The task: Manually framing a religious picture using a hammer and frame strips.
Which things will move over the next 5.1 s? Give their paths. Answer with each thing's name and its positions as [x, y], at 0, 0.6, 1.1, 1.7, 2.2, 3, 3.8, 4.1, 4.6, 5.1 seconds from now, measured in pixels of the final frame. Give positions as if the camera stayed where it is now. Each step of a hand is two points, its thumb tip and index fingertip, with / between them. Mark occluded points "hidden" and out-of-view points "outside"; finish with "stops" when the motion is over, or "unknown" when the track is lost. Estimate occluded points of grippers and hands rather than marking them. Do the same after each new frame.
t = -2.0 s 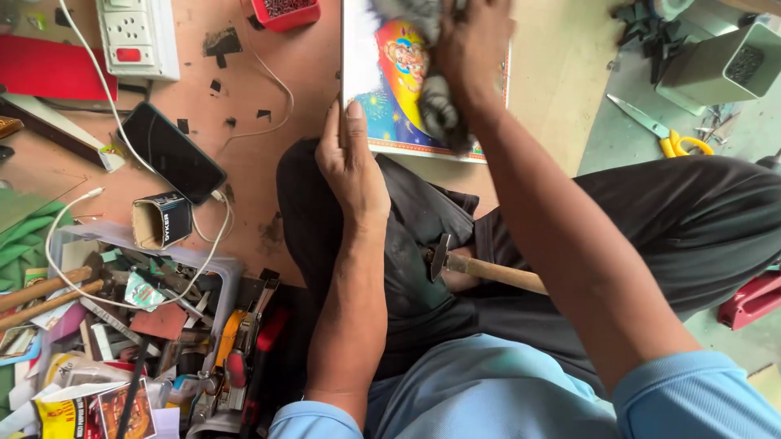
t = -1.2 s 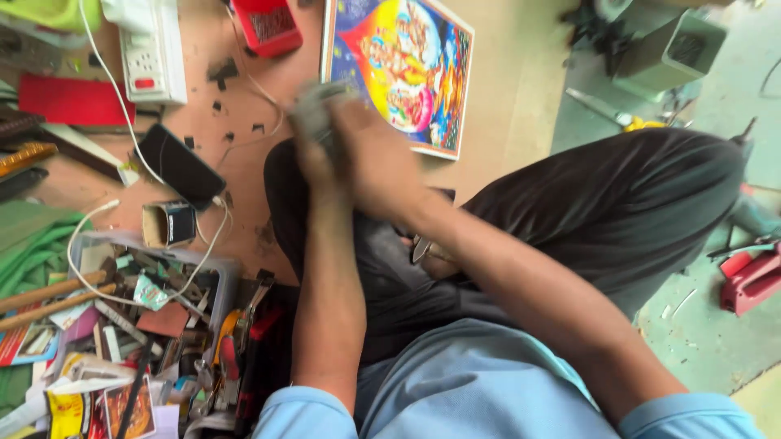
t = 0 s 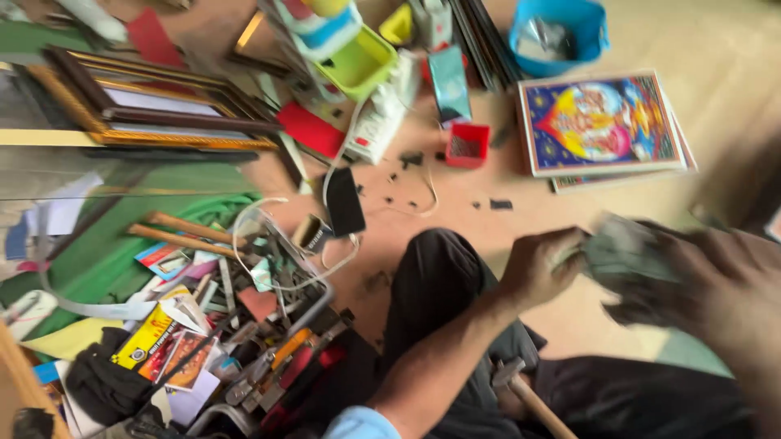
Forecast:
grey cloth rag: [635, 262] [685, 272] [565, 229] [628, 287] [606, 250] [641, 284] [587, 308] [598, 300] [617, 300] [552, 296]
colourful religious picture board: hidden [596, 245] [506, 191] [553, 236] [477, 221] [547, 232] [490, 211] [495, 201] [511, 205] [570, 251]
left hand: [587, 257]/[594, 243] [569, 214]/[551, 185] [530, 196]/[502, 189] [513, 190]/[497, 196] [553, 239]/[550, 227] [528, 217]/[488, 181] [601, 289]/[581, 258] [587, 255]/[600, 232] [588, 265]/[568, 282] [563, 297]/[548, 317]
right hand: [664, 289]/[658, 247] [697, 273]/[718, 255] [589, 246]/[612, 221] [661, 285]/[684, 265] [624, 255]/[663, 242] [660, 296]/[682, 263] [601, 320]/[617, 284] [617, 329]/[631, 295] [618, 316]/[614, 274] [568, 282]/[567, 268]

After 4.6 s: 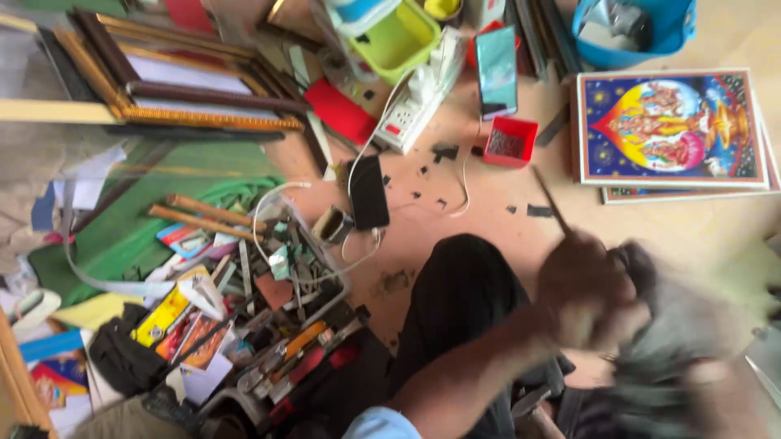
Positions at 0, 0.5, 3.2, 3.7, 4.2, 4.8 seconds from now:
grey cloth rag: [665, 335] [589, 319] outside stops
colourful religious picture board: [559, 219] [620, 277] [683, 337] [718, 343] [708, 329] [739, 330]
left hand: [640, 295]/[614, 310] [607, 327]/[586, 344] [621, 248]/[616, 252] [664, 245]/[656, 247] [648, 234]/[646, 233] [720, 276]/[724, 266]
right hand: [664, 353]/[665, 306] [609, 307]/[610, 292] unknown

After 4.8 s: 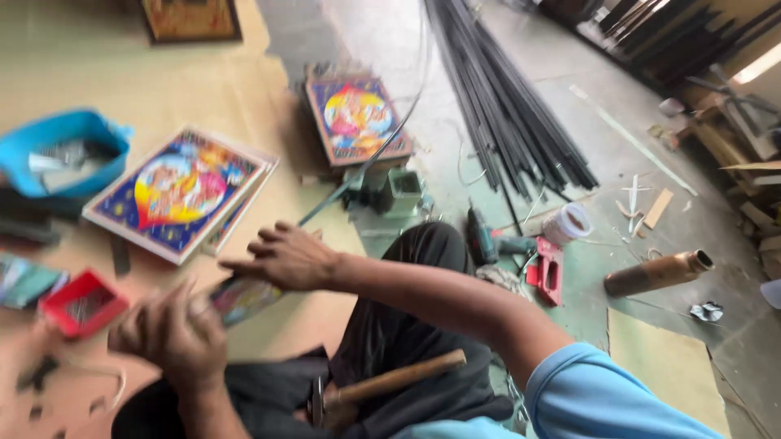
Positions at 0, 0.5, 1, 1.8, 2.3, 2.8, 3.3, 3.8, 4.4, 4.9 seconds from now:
colourful religious picture board: [244, 296] [238, 308] [242, 300] [233, 303] [220, 321] [191, 334] [195, 332] [228, 310] [231, 311] [181, 333]
long black frame strip: [348, 185] [325, 217] [289, 245] [256, 270] [234, 291] [184, 316] [194, 308] [239, 278] [250, 282] [198, 309]
left hand: [191, 295]/[186, 287] [226, 301]/[214, 294] [208, 299]/[199, 299] [203, 303]/[189, 303] [178, 311]/[144, 320] [129, 341]/[78, 352] [103, 353]/[98, 345] [98, 356]/[103, 355] [156, 313]/[115, 309] [284, 242]/[282, 233]
right hand: [257, 281]/[220, 264] [246, 290]/[215, 274] [377, 203]/[357, 192] [285, 259]/[267, 256] [263, 278]/[249, 275] [202, 310]/[184, 308] [204, 308]/[184, 301] [302, 248]/[289, 246] [287, 262]/[281, 260] [310, 256]/[295, 254]

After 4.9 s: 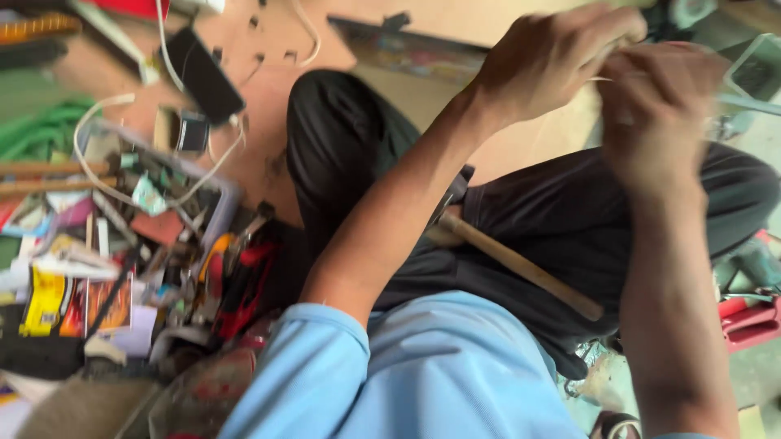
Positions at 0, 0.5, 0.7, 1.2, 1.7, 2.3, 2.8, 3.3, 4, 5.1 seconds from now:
colourful religious picture board: [427, 56] [487, 74] [515, 82] [453, 72] [428, 62] [400, 64] [404, 66] [403, 66] [392, 57] [499, 52]
long black frame strip: [458, 46] [506, 59] [529, 65] [484, 49] [466, 43] [432, 43] [439, 38] [417, 40] [415, 34] [505, 33]
yellow-handled scissors: [655, 137] [655, 137] [655, 137] [655, 137] [628, 155] [570, 193] [566, 114] [592, 81] [600, 95] [600, 95]
right hand: [609, 96]/[602, 78] [662, 296]/[684, 286] [652, 284]/[669, 276] [671, 218]/[687, 198] [675, 266]/[682, 247] [573, 247]/[530, 215] [534, 167]/[539, 148] [592, 105]/[612, 92] [559, 69]/[563, 59] [756, 106]/[757, 102]

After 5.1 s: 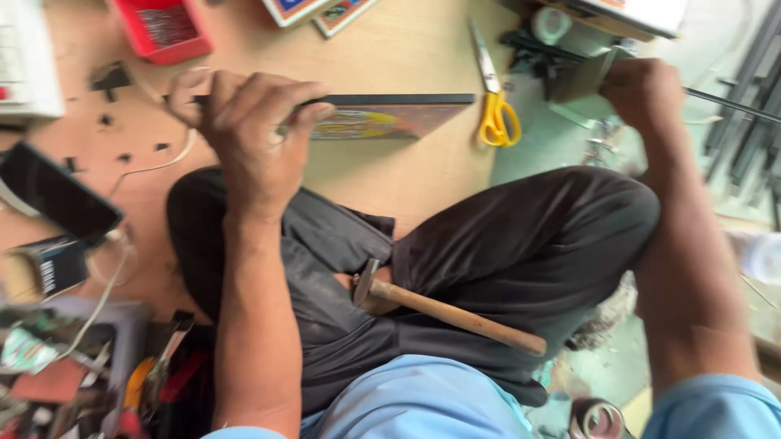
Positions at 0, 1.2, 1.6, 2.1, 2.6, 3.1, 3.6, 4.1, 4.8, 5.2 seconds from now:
colourful religious picture board: [354, 119] [346, 136] [335, 137] [316, 132] [317, 130] [303, 125] [293, 122] [325, 123] [325, 123] [319, 128]
long black frame strip: [354, 99] [336, 106] [321, 107] [290, 100] [292, 99] [287, 102] [275, 106] [316, 102] [313, 102] [311, 109]
wooden-handled hammer: [442, 312] [442, 312] [442, 312] [442, 312] [442, 312] [442, 312] [442, 312] [442, 312] [484, 125] [425, 112]
left hand: [324, 106]/[317, 90] [311, 110]/[301, 99] [303, 103]/[296, 99] [289, 99]/[289, 92] [293, 99]/[289, 94] [288, 105]/[292, 96] [301, 103]/[291, 96] [303, 99]/[291, 96] [302, 101]/[290, 103] [299, 101]/[287, 106]
right hand: [606, 81]/[606, 78] [657, 37]/[650, 22] [405, 85]/[402, 82] [310, 93]/[314, 89] [311, 84]/[328, 80] [306, 92]/[320, 93] [313, 110]/[286, 98] [366, 198]/[352, 152] [455, 178]/[451, 134] [433, 151]/[420, 108]

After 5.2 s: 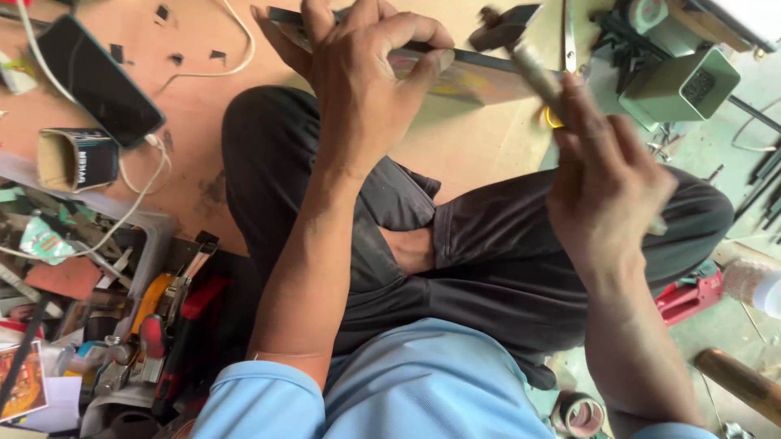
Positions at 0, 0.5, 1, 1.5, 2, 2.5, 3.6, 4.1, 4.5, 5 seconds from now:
colourful religious picture board: [464, 79] [482, 69] [464, 68] [471, 47] outside outside [516, 47] [497, 32] [487, 43] [481, 51]
long black frame strip: [464, 56] [464, 44] [465, 33] [480, 5] outside outside hidden hidden hidden hidden
wooden-handled hammer: [555, 95] [615, 111] [568, 69] [453, 273] [465, 279] stops
left hand: [453, 44]/[441, 46] [430, 38]/[429, 23] [432, 27]/[432, 20] [406, 15]/outside outside outside [454, 51]/[443, 21] outside outside outside
right hand: [570, 136]/[577, 86] [606, 126]/[607, 91] [582, 131]/[587, 73] [462, 288]/[451, 257] [492, 275]/[491, 230] [512, 203]/[514, 177] [639, 53]/[633, 49] outside [666, 53]/[675, 35] [617, 61]/[628, 30]

